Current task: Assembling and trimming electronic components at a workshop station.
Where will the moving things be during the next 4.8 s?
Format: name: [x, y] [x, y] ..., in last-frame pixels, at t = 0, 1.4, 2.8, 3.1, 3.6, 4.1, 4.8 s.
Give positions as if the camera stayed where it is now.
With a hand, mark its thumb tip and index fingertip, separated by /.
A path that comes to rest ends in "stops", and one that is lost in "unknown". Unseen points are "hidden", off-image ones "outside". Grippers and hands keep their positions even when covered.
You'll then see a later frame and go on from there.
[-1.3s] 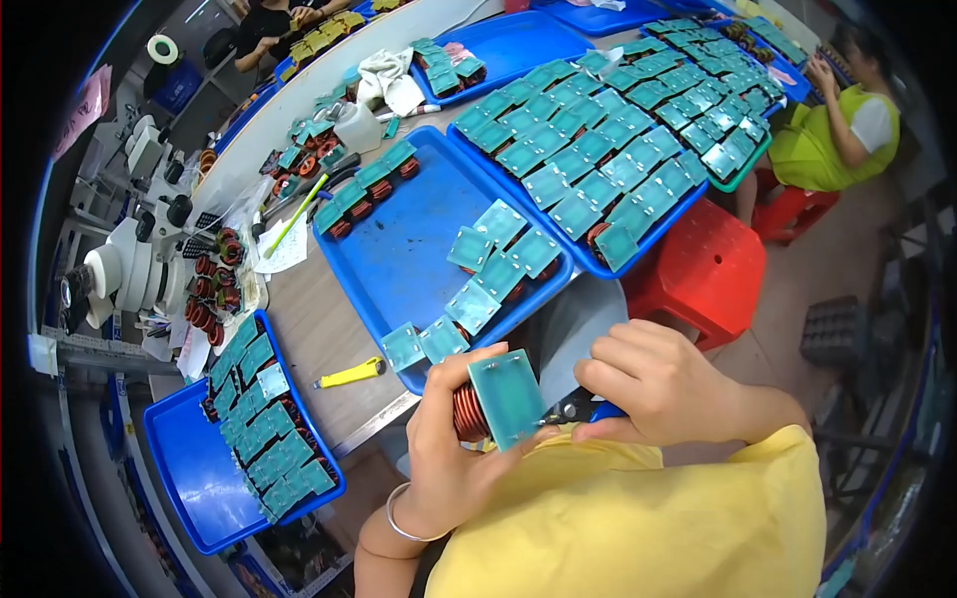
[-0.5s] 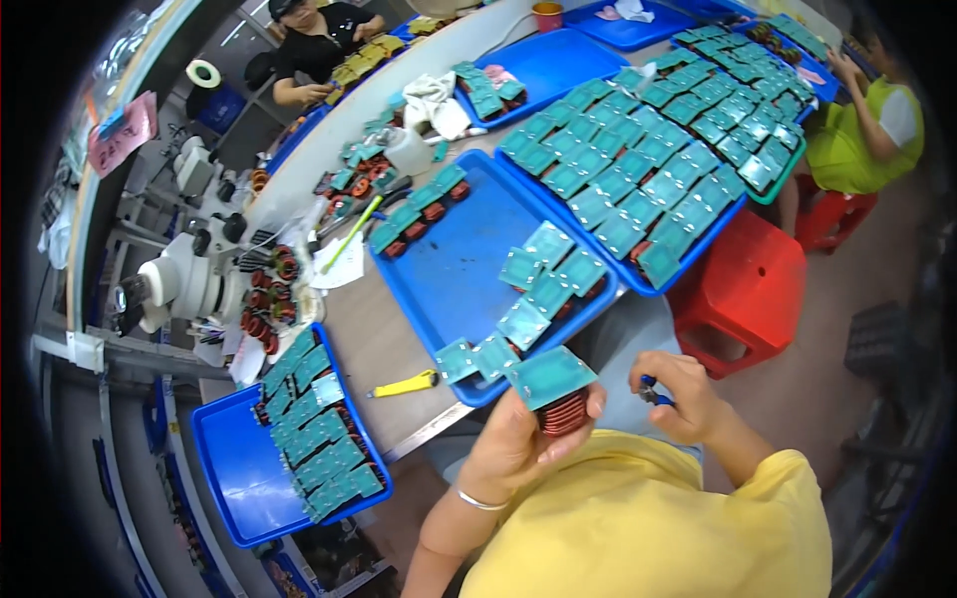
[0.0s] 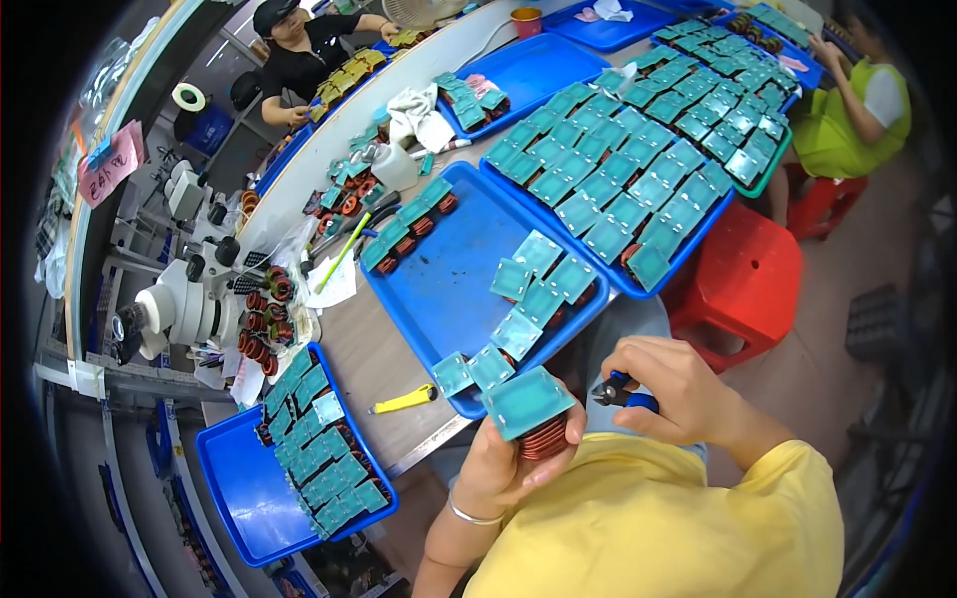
blue-handled wire cutters: [619, 393] [622, 404] [648, 376] [640, 379] [657, 361] [657, 326] [670, 367]
teal board with copper coil: [528, 407] [567, 408] [487, 310] stops
teal board with copper coil: [416, 212] [416, 212] [416, 212] [414, 211] [481, 284] [550, 387] [562, 399]
left hand: [473, 427]/[565, 389] [600, 444]/[551, 384] [480, 284]/[448, 262] [423, 230]/[394, 205] [476, 317]/[456, 259] [528, 423]/[534, 355] [577, 465]/[536, 362]
right hand: [601, 426]/[611, 376] [609, 435]/[631, 384] [638, 382]/[650, 377] [630, 385]/[646, 379] [647, 373]/[653, 365] [597, 396]/[617, 348] [577, 443]/[626, 363]

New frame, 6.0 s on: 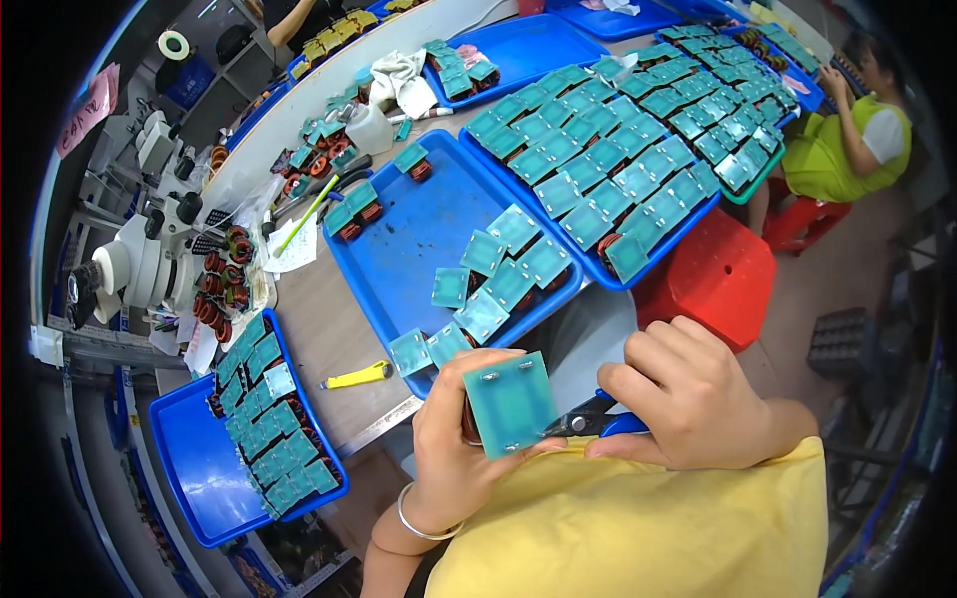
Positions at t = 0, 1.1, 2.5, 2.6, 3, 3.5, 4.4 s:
blue-handled wire cutters: [591, 422] [596, 404] [618, 387] [615, 389] [619, 391] [639, 378] [602, 383]
teal board with copper coil: [508, 404] [540, 380] [582, 412] [585, 415] [594, 419] [572, 369] [434, 316]
left hand: [573, 454]/[497, 360] [564, 422]/[531, 348] [597, 457]/[579, 372] [600, 459]/[583, 373] [606, 460]/[590, 375] [579, 407]/[561, 344] [371, 209]/[338, 179]
right hand: [589, 460]/[620, 382] [586, 436]/[613, 376] [606, 420]/[642, 362] [602, 423]/[639, 364] [606, 424]/[645, 367] [623, 402]/[631, 373] [592, 392]/[604, 382]

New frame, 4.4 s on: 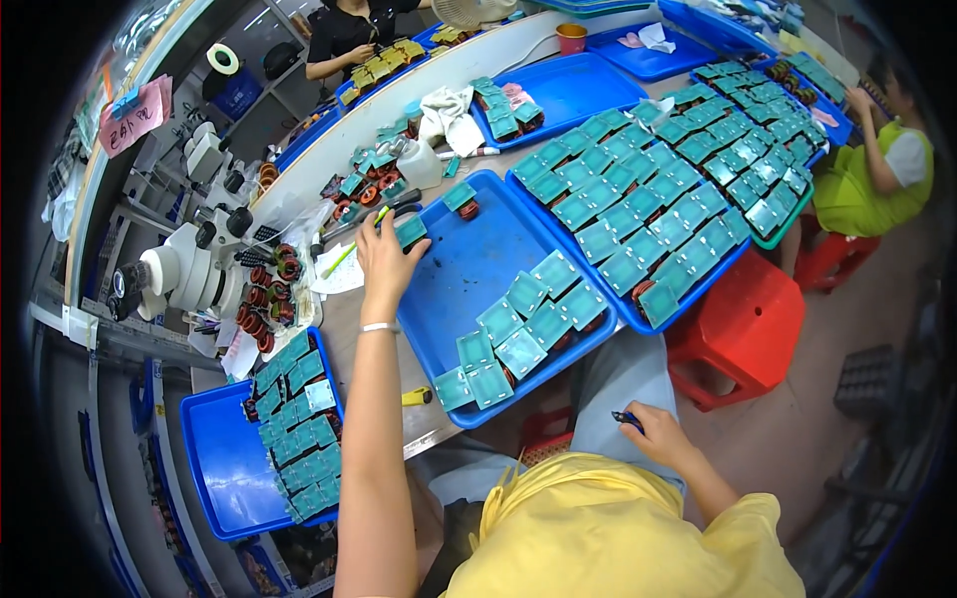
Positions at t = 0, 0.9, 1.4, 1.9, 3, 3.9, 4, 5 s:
blue-handled wire cutters: [630, 420] [633, 401] [653, 399] [656, 414] [641, 416] [612, 469] [613, 470] [608, 461]
teal board with copper coil: [410, 233] [551, 416] [566, 428] [571, 440] [536, 433] [542, 453] [545, 453] [566, 439]
left hand: [420, 243]/[390, 212] [526, 437]/[542, 388] [515, 441]/[542, 395] [549, 493]/[553, 398] [547, 468]/[549, 384] [587, 488]/[540, 401] [588, 487]/[542, 401] [600, 493]/[558, 399]
right hand: [619, 428]/[631, 419] [571, 447]/[601, 400] [586, 446]/[624, 395] [577, 471]/[621, 410] [582, 460]/[620, 404] [603, 488]/[637, 444] [604, 488]/[638, 444] [592, 492]/[625, 440]

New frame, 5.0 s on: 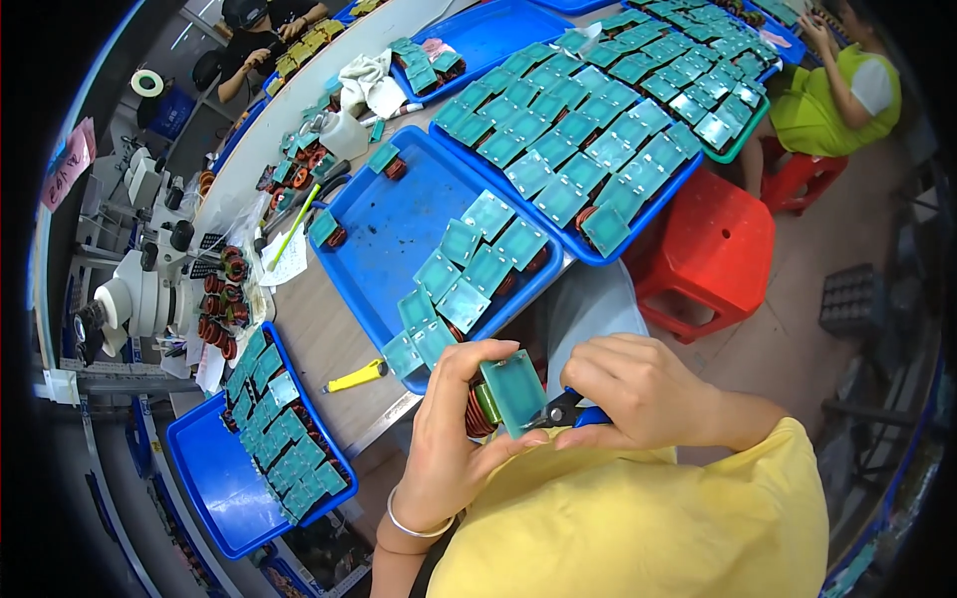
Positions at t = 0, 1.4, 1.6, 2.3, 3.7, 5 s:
blue-handled wire cutters: [568, 413] [590, 387] [590, 388] [591, 376] [604, 339] [577, 296]
teal board with copper coil: [511, 393] [533, 422] [533, 425] [540, 411] [391, 326] [391, 326]
teal board with copper coil: [326, 229] [326, 229] [326, 229] [326, 229] [326, 229] [484, 351]
left hand: [561, 451]/[497, 348] [575, 478]/[515, 375] [570, 477]/[522, 383] [573, 452]/[535, 365] [328, 266]/[300, 247] [473, 387]/[462, 326]
right hand: [555, 450]/[584, 386] [572, 416]/[608, 366] [572, 418]/[612, 367] [576, 413]/[612, 359] [598, 355]/[612, 341] [520, 395]/[541, 300]

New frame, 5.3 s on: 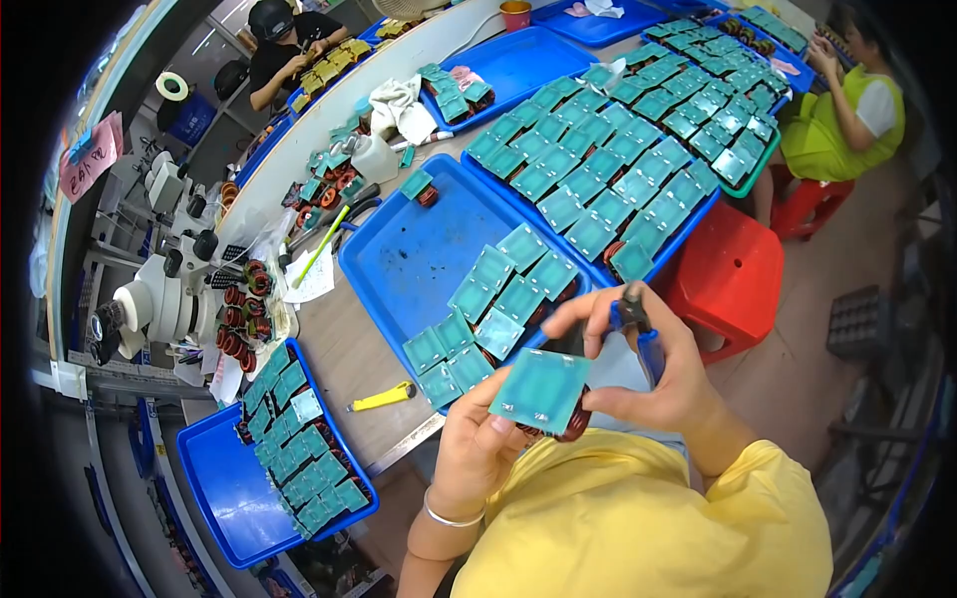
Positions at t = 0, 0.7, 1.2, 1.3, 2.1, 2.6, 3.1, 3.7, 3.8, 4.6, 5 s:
blue-handled wire cutters: [637, 324] [640, 342] [593, 411] [593, 416] [612, 399] [624, 383] [628, 384] [625, 387] [626, 385] [614, 387] [652, 368]
teal board with copper coil: [543, 393] [525, 363] [507, 398] [509, 404] [548, 389] [584, 398] [582, 417] [585, 422] [588, 418] [586, 413] [469, 336]
left hand: [505, 417]/[533, 362] [516, 403]/[513, 324] [570, 436]/[494, 348] [573, 444]/[492, 353] [593, 425]/[538, 353] [617, 442]/[567, 363] [616, 468]/[556, 376] [603, 460]/[577, 382] [606, 458]/[577, 380] [602, 442]/[589, 372] [498, 354]/[465, 307]
right hand: [577, 408]/[591, 334] [590, 401]/[611, 326] [598, 447]/[624, 373] [600, 450]/[627, 376] [608, 432]/[632, 379] [618, 418]/[638, 365] [622, 415]/[649, 364] [621, 418]/[650, 371] [621, 420]/[648, 373] [608, 419]/[636, 369] [636, 390]/[652, 369]

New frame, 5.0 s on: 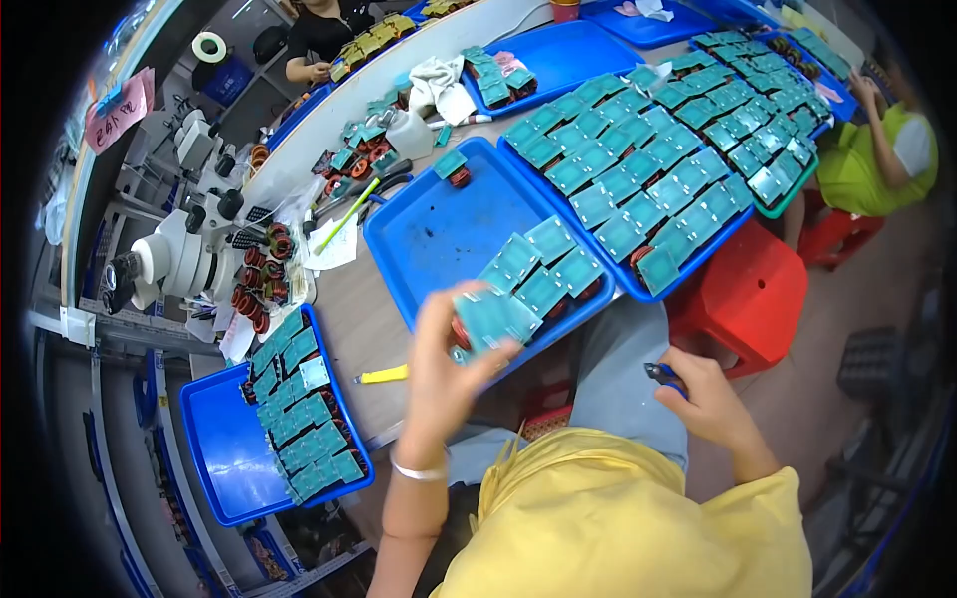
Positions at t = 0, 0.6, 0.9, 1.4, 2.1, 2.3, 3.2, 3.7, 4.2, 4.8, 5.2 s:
blue-handled wire cutters: [665, 377] [640, 384] [636, 383] [681, 358] [658, 373] [655, 390] [672, 367] [616, 422] [623, 426] [631, 404] [643, 382]
teal board with copper coil: [487, 320] [525, 216] stops
teal board with copper coil: [452, 166] [452, 166] [454, 168] [544, 274] [561, 422] [578, 427] [544, 376] [537, 395] [554, 403] [586, 380] [596, 411]
left hand: [514, 342]/[487, 291] [492, 193]/[465, 178] [467, 181]/[432, 159] [530, 310]/[540, 250] [553, 454]/[561, 362] [545, 474]/[591, 376] [517, 404]/[548, 327] [591, 447]/[527, 346] [608, 466]/[544, 352] [605, 422]/[578, 347] [622, 460]/[585, 367]
right hand: [646, 397]/[665, 378] [631, 391]/[646, 389] [627, 391]/[642, 387] [648, 377]/[659, 343] [602, 439]/[595, 339] [603, 459]/[586, 364] [626, 421]/[646, 342] [610, 457]/[648, 391] [619, 456]/[659, 396] [623, 431]/[654, 389] [633, 414]/[668, 362]

